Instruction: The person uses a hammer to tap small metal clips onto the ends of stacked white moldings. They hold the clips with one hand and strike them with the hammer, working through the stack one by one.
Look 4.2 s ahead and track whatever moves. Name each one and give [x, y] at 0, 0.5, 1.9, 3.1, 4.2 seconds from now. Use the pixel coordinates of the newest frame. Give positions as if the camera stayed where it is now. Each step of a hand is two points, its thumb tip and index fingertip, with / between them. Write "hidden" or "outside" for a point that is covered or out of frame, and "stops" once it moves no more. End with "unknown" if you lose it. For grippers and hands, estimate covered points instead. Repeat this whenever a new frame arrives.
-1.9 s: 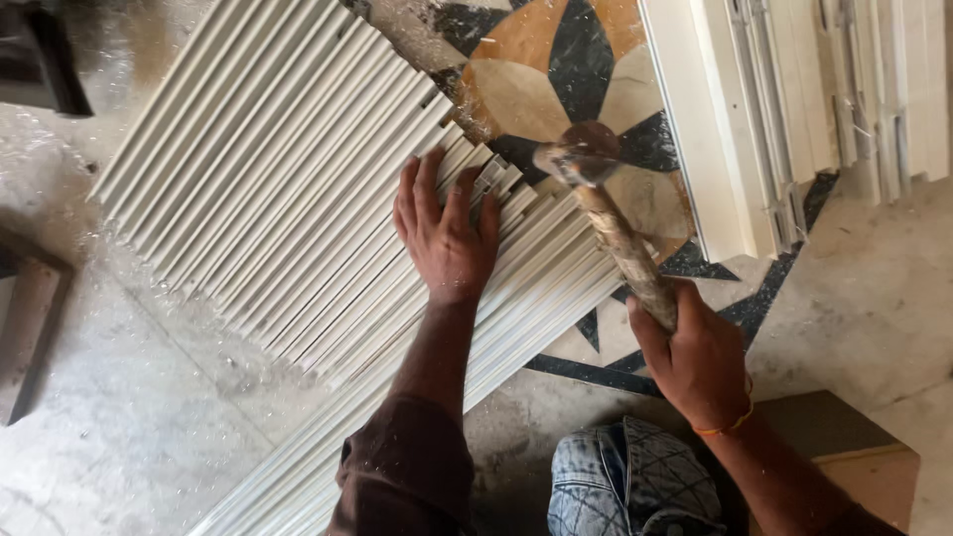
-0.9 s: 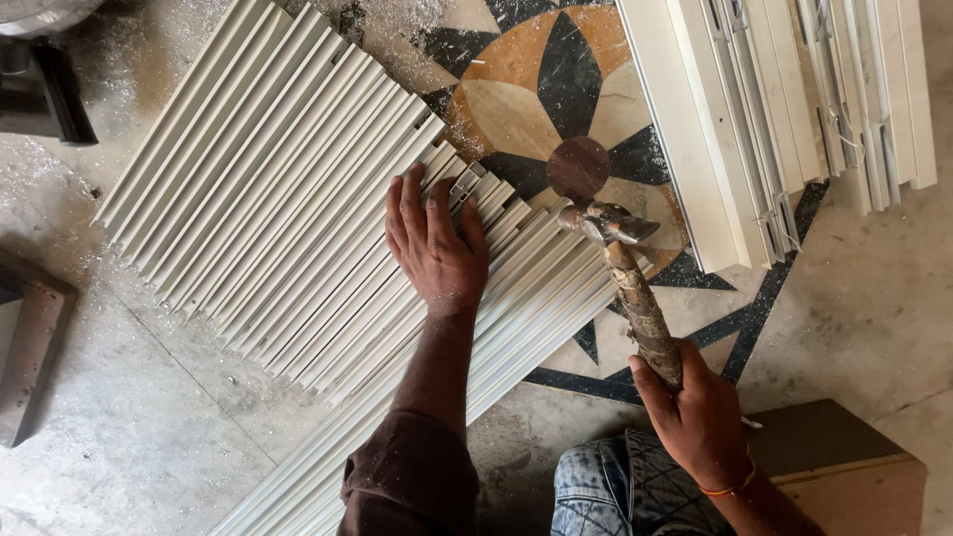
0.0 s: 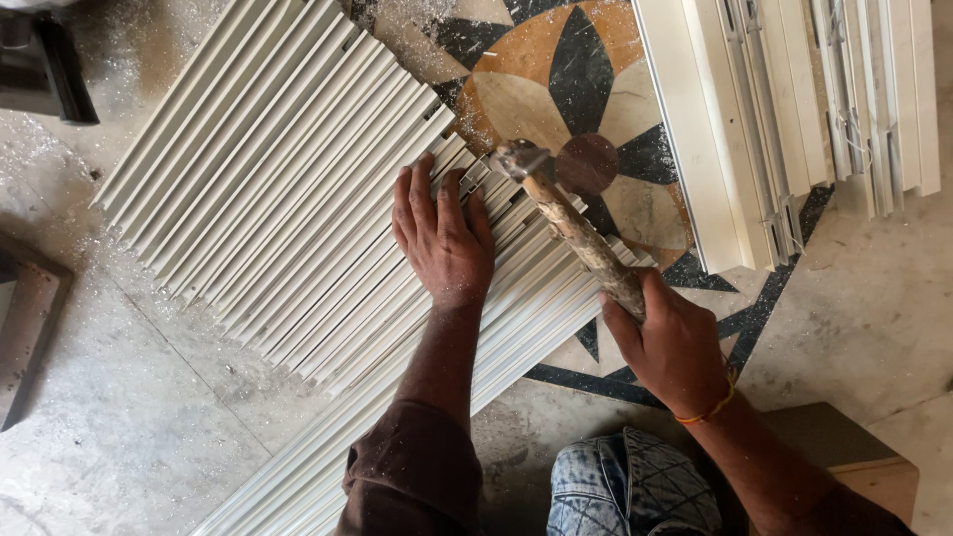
wooden-handled hammer: [573, 231] [561, 232] [683, 304] [639, 313] [621, 281]
small metal clip: [474, 177] [468, 182] [457, 185] [454, 199] [472, 183]
left hand: [475, 193]/[458, 172] [471, 191]/[455, 170] [462, 200]/[437, 176] [474, 193]/[447, 168] [477, 192]/[459, 176]
right hand: [602, 297]/[626, 286] [591, 288]/[606, 276] [676, 388]/[678, 391] [631, 399]/[635, 398] [617, 367]/[627, 359]

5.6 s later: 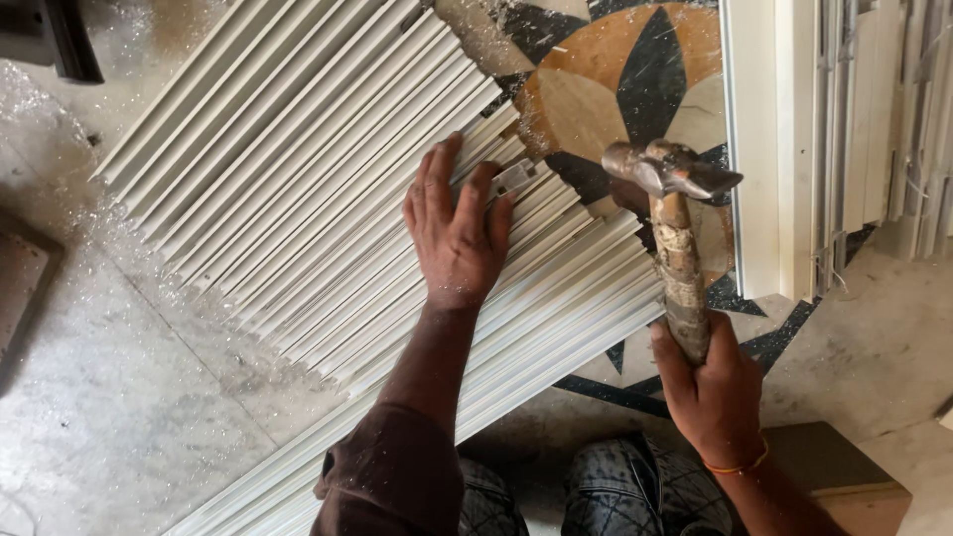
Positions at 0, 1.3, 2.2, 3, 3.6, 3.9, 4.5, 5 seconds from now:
wooden-handled hammer: [677, 250] [659, 287] [568, 236] [696, 306] [613, 213] [593, 201] [661, 229] [674, 201]
small metal clip: [509, 179] [503, 162] hidden [504, 127] [502, 129] [497, 131] [479, 108] [475, 95]
left hand: [509, 193]/[493, 165] [505, 175]/[487, 154] [495, 178]/[485, 147] [502, 147]/[483, 126] [498, 144]/[485, 124] [499, 146]/[484, 121] [480, 119]/[457, 101] [470, 113]/[456, 89]
right hand: [660, 332]/[681, 323] [655, 358]/[673, 349] [610, 301]/[631, 282] [675, 385]/[694, 382] [638, 302]/[657, 277] [632, 288]/[653, 264] [657, 320]/[680, 303] [661, 291]/[684, 280]

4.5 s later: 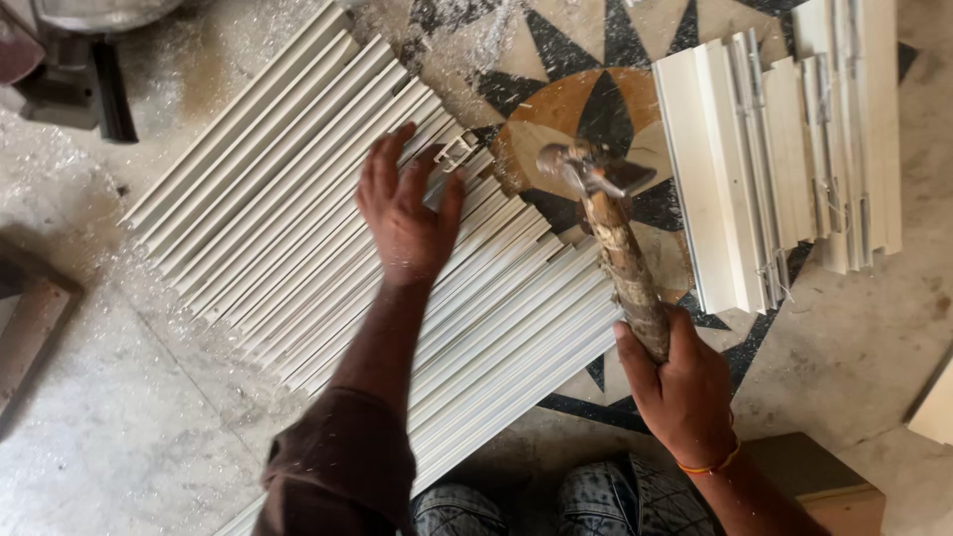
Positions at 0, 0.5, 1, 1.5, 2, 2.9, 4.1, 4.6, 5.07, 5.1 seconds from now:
wooden-handled hammer: [618, 250] [627, 226] [590, 206] [580, 206] [568, 205] [563, 199] [580, 233] [579, 224] [571, 221] [571, 221]
small metal clip: [457, 152] [454, 142] [453, 142] [455, 138] [457, 137] [460, 139] [442, 124] stops
left hand: [458, 161]/[438, 146] [450, 156]/[438, 137] [451, 155]/[438, 134] [453, 154]/[438, 134] [456, 156]/[439, 134] [457, 155]/[441, 137] [441, 138]/[420, 121] stops
right hand: [620, 330]/[640, 315] [621, 304]/[641, 295] [593, 286]/[611, 272] [589, 281]/[607, 264] [584, 280]/[602, 263] [580, 275]/[598, 258] [571, 311]/[583, 308] [572, 301]/[584, 294] stops

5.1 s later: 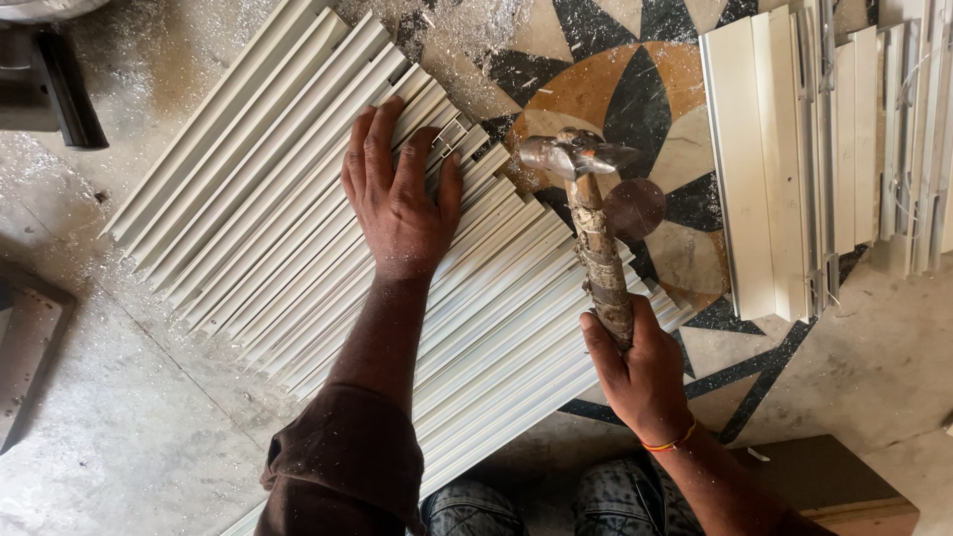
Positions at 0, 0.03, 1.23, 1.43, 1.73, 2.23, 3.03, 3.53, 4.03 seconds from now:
wooden-handled hammer: [594, 235] [594, 236] [584, 228] [582, 227] [568, 220] [533, 201] [628, 217] [622, 228] [616, 230]
small metal clip: [451, 137] [451, 136] [451, 138] [449, 136] [451, 135] [444, 131] [413, 127] [429, 124] [431, 122]
left hand: [453, 150]/[434, 129] [453, 150]/[434, 130] [448, 150]/[432, 130] [449, 149]/[431, 129] [449, 149]/[431, 129] [446, 149]/[427, 126] [421, 136]/[400, 111] [429, 135]/[412, 116] [434, 134]/[407, 110]
right hand: [587, 320]/[601, 315] [587, 320]/[601, 314] [584, 310]/[599, 302] [583, 309]/[600, 300] [580, 301]/[600, 289] [568, 279]/[591, 248] [611, 311]/[636, 300] [614, 319]/[637, 304] [612, 321]/[632, 307]

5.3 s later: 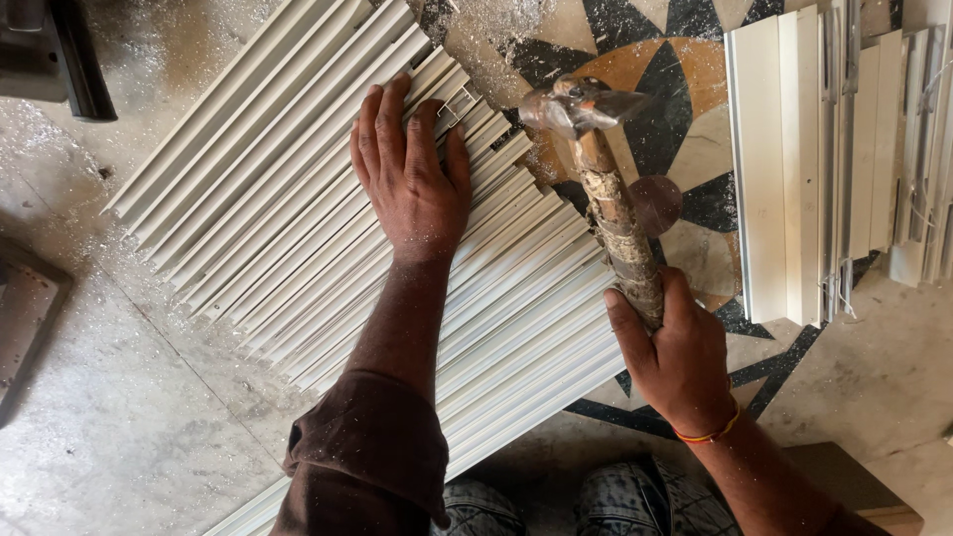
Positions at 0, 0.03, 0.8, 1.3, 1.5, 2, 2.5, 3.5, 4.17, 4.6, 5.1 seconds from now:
wooden-handled hammer: [610, 201] [608, 199] [546, 180] [585, 163] [655, 164] [606, 33] [623, 18] [620, 10] [625, 18] [611, 87] [550, 157]
small metal clip: [459, 107] [458, 107] [449, 114] [459, 109] [459, 105] [465, 112] [404, 69] [447, 87] [447, 85] [444, 90] [439, 88]
left hand: [455, 122]/[435, 100] [454, 122]/[435, 100] [451, 127]/[428, 101] [451, 123]/[432, 94] [461, 125]/[424, 84] [467, 129]/[425, 82] [411, 85]/[391, 52] [448, 98]/[434, 70] [451, 96]/[435, 72] [444, 92]/[428, 80] [448, 92]/[431, 73]
right hand: [614, 297]/[635, 283] [613, 295]/[634, 281] [578, 261]/[605, 229] [604, 245]/[632, 238] [632, 266]/[660, 249] [602, 146]/[632, 120] [609, 141]/[642, 118] [611, 132]/[640, 104] [612, 132]/[641, 105] [620, 186]/[643, 167] [588, 226]/[616, 194]

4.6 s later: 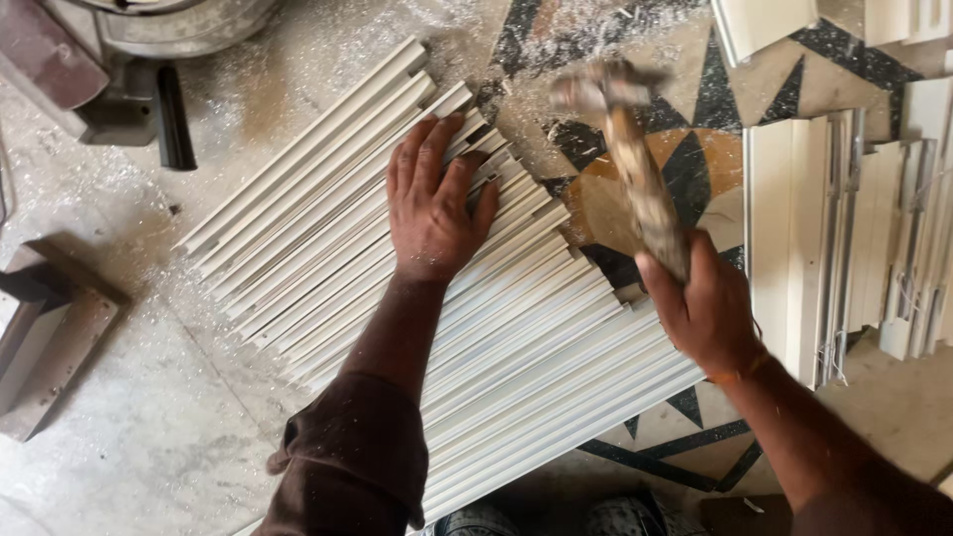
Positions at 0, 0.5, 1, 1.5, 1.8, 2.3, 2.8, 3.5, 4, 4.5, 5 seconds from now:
wooden-handled hammer: [637, 171] [580, 231] [637, 136] [651, 125] [655, 121] [657, 118] [650, 123] [595, 185] [652, 101] [660, 97] [662, 102]
small metal clip: [488, 167] [486, 167] [482, 167] [485, 150] [488, 148] [486, 147] [485, 152] [486, 148] [469, 150] [470, 126] [463, 128]
left hand: [488, 167]/[475, 158] [492, 169]/[479, 154] [493, 167]/[469, 134] [484, 165]/[468, 139] [485, 161]/[469, 141] [486, 159]/[470, 139] [483, 159]/[467, 136] [483, 159]/[467, 136] [472, 153]/[457, 131] [467, 146]/[445, 128] [465, 144]/[444, 120]
right hand: [643, 259]/[663, 242] [613, 296]/[639, 268] [634, 214]/[661, 212] [646, 208]/[676, 206] [649, 205]/[678, 203] [652, 204]/[679, 202] [647, 212]/[674, 206] [632, 255]/[659, 247] [653, 185]/[679, 170] [653, 188]/[679, 178] [655, 188]/[680, 178]

